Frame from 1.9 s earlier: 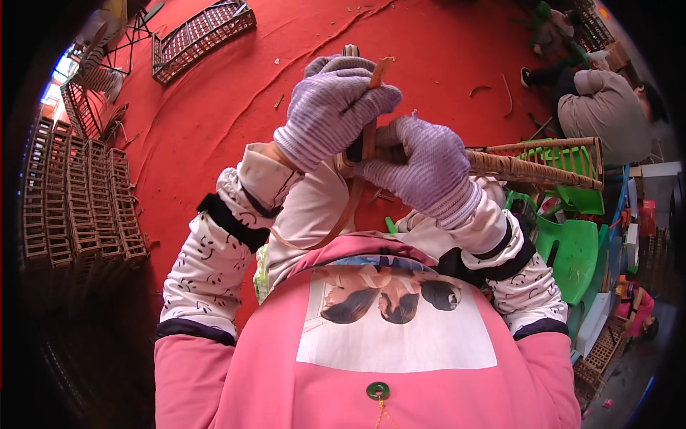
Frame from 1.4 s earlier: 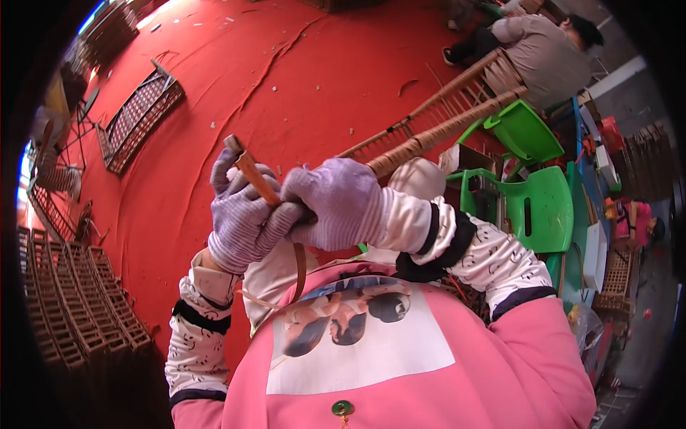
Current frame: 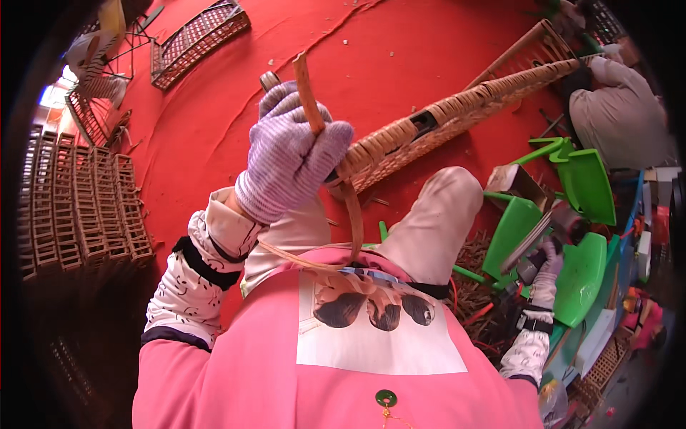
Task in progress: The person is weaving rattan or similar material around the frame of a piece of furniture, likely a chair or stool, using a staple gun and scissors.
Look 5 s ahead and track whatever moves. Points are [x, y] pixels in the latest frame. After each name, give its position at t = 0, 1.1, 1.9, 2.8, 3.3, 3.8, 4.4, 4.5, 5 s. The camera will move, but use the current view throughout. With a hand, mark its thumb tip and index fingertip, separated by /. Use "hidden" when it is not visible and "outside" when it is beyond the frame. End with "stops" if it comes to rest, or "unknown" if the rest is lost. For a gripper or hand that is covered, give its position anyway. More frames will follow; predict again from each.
woven rattan frame panel: [439, 123] [457, 96] [437, 96] [438, 99] [439, 110] [431, 114] [463, 134] [471, 138] [464, 120]
gray pneumatic staple gun: [549, 238] [381, 238] [388, 241] [376, 246] [465, 221] [520, 244] [517, 272] stops
pink-handled snips: hidden hidden hidden hidden hidden [498, 396] [498, 396] [495, 397] [518, 397]
long rattan strip: [355, 236] [317, 223] [312, 206] [304, 210] [323, 214] hidden hidden hidden [354, 238]
short rattan strip: [307, 94] [277, 54] [279, 47] [281, 53] [283, 57] hidden hidden hidden hidden
left hand: [349, 131]/[330, 145] [315, 81]/[301, 105] [315, 75]/[305, 100] [321, 83]/[307, 110] [320, 88]/[309, 109] [260, 112]/[249, 115] [316, 116]/[311, 93] [317, 122]/[315, 96] [358, 178]/[378, 173]
right hand: [547, 239]/[548, 242] [390, 262]/[394, 204] [384, 261]/[380, 214] [372, 259]/[375, 216] [435, 238]/[462, 207] [505, 253]/[523, 253] [517, 381]/[521, 402] [499, 391]/[499, 410] [513, 390]/[515, 393]

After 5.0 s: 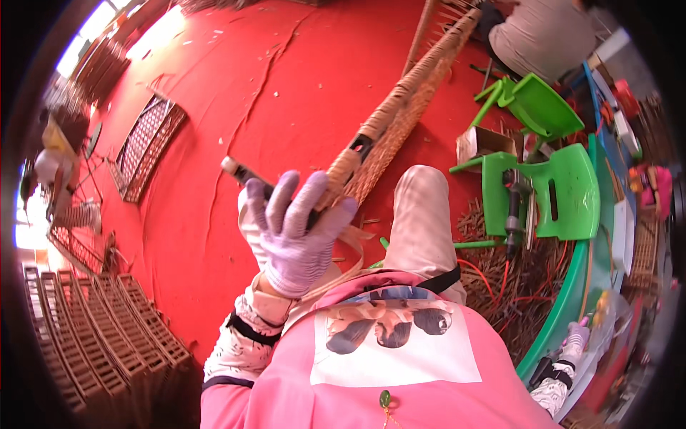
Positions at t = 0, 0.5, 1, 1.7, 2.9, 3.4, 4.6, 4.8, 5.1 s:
woven rattan frame panel: [391, 123] [390, 151] [373, 138] [365, 164] [366, 166] [368, 168] [379, 126] [375, 119] [369, 127]
pink-handled snips: [579, 324] [418, 168] [379, 178] [351, 176] [350, 175] [349, 174] hidden hidden hidden
long rattan strip: [352, 263] [346, 268] [354, 277] [344, 265] [346, 269] [346, 272] [344, 289] [423, 256] [387, 297]
short rattan strip: hidden [259, 199] [258, 182] [257, 159] [256, 162] [252, 159] hidden hidden hidden
left hand: [332, 214]/[344, 203] [302, 219]/[300, 206] [343, 254]/[343, 244] [269, 168]/[261, 167] [264, 165]/[256, 160] [257, 163]/[253, 157] [330, 218]/[286, 192] [344, 195]/[305, 176] [328, 216]/[302, 198]
right hand: [572, 321]/[575, 322] [427, 180]/[427, 129] [389, 189]/[381, 133] [368, 187]/[344, 142] [369, 182]/[340, 145] [364, 184]/[344, 144] [339, 245]/[323, 234] [342, 233]/[335, 228] [331, 277]/[321, 270]

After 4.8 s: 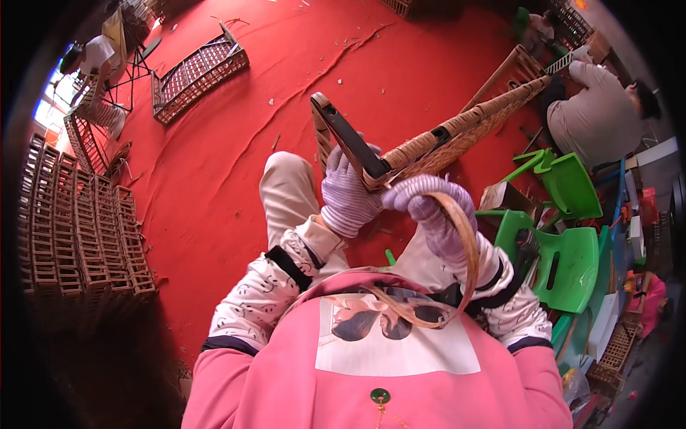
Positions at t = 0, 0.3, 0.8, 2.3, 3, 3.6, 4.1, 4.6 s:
woven rattan frame panel: [450, 134] [442, 138] [410, 162] [449, 153] [438, 154] [413, 136] [412, 136] [416, 142]
red-handled scissors: hidden hidden hidden [534, 275] [566, 249] [417, 177] [417, 179] [409, 179]
long rattan strip: [467, 252] [430, 277] [393, 316] [406, 274] [402, 253] [403, 221] [404, 215] [410, 230]
left hand: [396, 187]/[371, 155] [375, 199]/[357, 174] [333, 217]/[313, 190] [328, 186]/[333, 162] [363, 208]/[352, 164] [374, 197]/[350, 151] [383, 195]/[360, 151] [380, 198]/[362, 170]
right hand: [405, 210]/[401, 203] [384, 243]/[375, 234] [376, 291]/[361, 279] [524, 277]/[525, 278] [559, 259]/[558, 256] [460, 190]/[422, 155] [458, 183]/[419, 163] [449, 177]/[409, 165]

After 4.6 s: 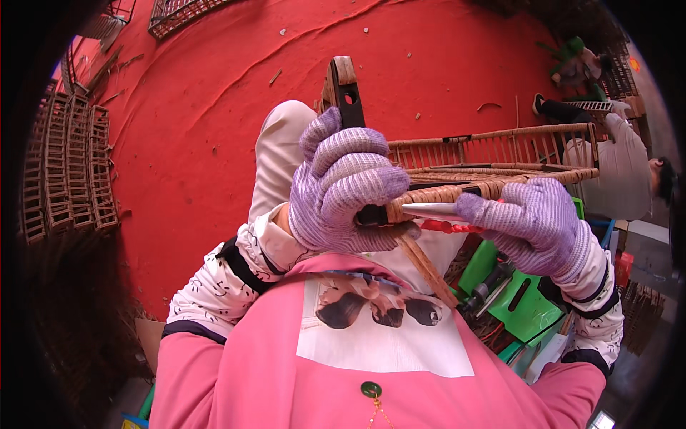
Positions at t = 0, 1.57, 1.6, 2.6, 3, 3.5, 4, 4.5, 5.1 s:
woven rattan frame panel: [472, 169] [461, 214] [460, 214] [479, 222] [482, 222] [484, 231] [481, 220] [477, 214] [489, 209]
red-handled scissors: [448, 213] [511, 169] [512, 175] [388, 294] [428, 276] [417, 271] [441, 271] [495, 275] [518, 287]
long rattan strip: [429, 273] [426, 322] [425, 319] [374, 353] [415, 300] [396, 308] [397, 308] [401, 329] [393, 299]
left hand: [399, 212]/[396, 184] [392, 262]/[399, 247] [389, 259]/[397, 245] [377, 256]/[386, 243] [380, 257]/[394, 234] [374, 258]/[386, 243] [375, 252]/[378, 229] [360, 227]/[371, 213] [394, 220]/[394, 177]
right hand: [491, 229]/[458, 202] [523, 228]/[507, 192] [527, 228]/[513, 188] [399, 320]/[379, 295] [439, 313]/[440, 278] [426, 304]/[426, 269] [439, 301]/[449, 268] [482, 282]/[498, 278] [513, 282]/[527, 280]

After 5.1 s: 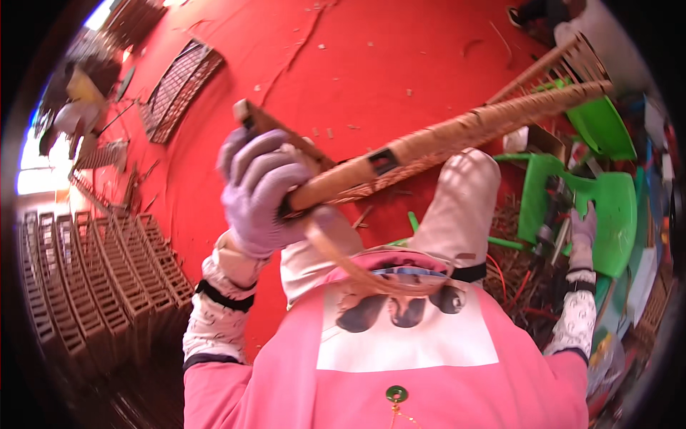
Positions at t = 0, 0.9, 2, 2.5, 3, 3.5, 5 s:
woven rattan frame panel: [429, 145] [387, 175] [409, 153] [407, 172] [418, 151] [412, 122] [340, 158]
gray pneumatic staple gun: [555, 218] [555, 218] [555, 218] [555, 218] [555, 218] [552, 201] [275, 212]
red-handled scissors: [579, 209] hidden hidden hidden hidden [564, 222] [564, 222]
long rattan strip: [364, 277] [191, 88] [272, 110] [216, 95] [194, 155] [167, 167] [239, 101]
left hand: [336, 206]/[304, 175] [337, 176]/[304, 148] [328, 207]/[325, 195] [283, 146]/[295, 124] [245, 175]/[257, 155] [211, 190]/[223, 163] [293, 157]/[290, 137]
right hand: [570, 207]/[584, 197] [251, 116]/[265, 197] [260, 72]/[274, 115] [313, 81]/[302, 122] [418, 148]/[439, 95] [532, 203]/[562, 206] [469, 320]/[466, 200]

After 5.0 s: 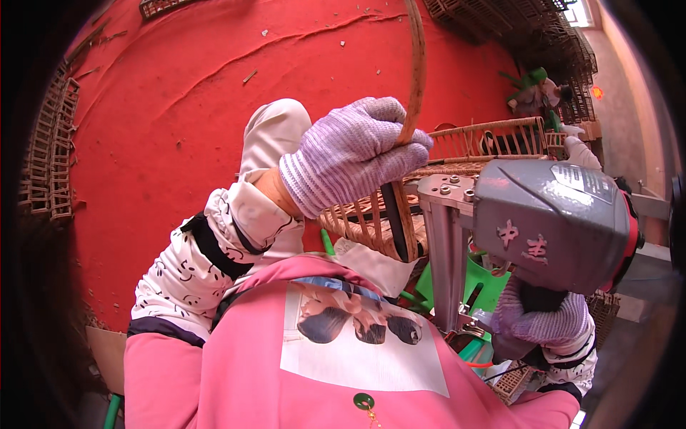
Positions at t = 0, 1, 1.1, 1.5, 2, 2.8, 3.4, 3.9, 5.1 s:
woven rattan frame panel: [429, 182] [437, 181] [436, 182] [460, 189] [451, 201] [446, 182] [442, 219] stops
gray pneumatic staple gun: [531, 236] [523, 247] [531, 254] [509, 289] [454, 276] stops
pink-handled snips: [437, 386] [437, 386] [437, 386] [437, 386] [437, 386] [451, 370] [456, 189] [417, 187] hidden
long rattan strip: [416, 75] [414, 73] [398, 68] [346, 70] hidden hidden [554, 139] [544, 100] [472, 287]
left hand: [416, 158]/[425, 142] [412, 160]/[424, 151] [409, 156]/[418, 149] [363, 135]/[372, 112] [369, 220]/[396, 164] [306, 101]/[327, 91] [473, 176]/[456, 155] [488, 168]/[472, 155] [446, 288]/[447, 278]
right hand: [505, 320]/[500, 259] [499, 316]/[494, 271] [496, 316]/[495, 279] [489, 291]/[491, 275] [433, 267]/[443, 270] [443, 370]/[448, 371] [462, 187]/[472, 155] [427, 184]/[420, 144] [463, 295]/[481, 283]

